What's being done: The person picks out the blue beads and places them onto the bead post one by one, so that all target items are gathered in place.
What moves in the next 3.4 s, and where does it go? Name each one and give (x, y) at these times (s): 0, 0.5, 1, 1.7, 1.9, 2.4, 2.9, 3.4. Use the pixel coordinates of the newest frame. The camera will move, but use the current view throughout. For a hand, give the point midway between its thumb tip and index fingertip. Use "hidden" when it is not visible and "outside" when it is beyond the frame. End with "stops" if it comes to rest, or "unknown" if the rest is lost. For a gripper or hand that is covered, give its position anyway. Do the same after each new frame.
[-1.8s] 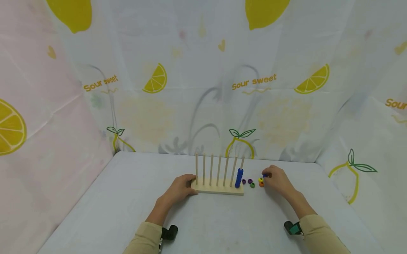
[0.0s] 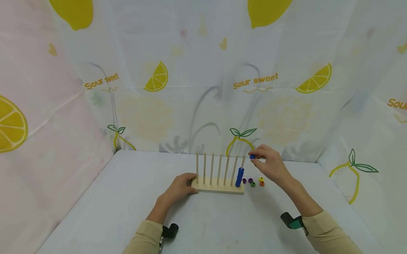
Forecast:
blue bead: (252, 157) (250, 153) (248, 154) (245, 154) (244, 156) (243, 159) (243, 162) (242, 167)
right hand: (247, 159) (244, 156) (242, 156) (239, 156) (238, 158) (238, 161) (239, 167) (237, 170)

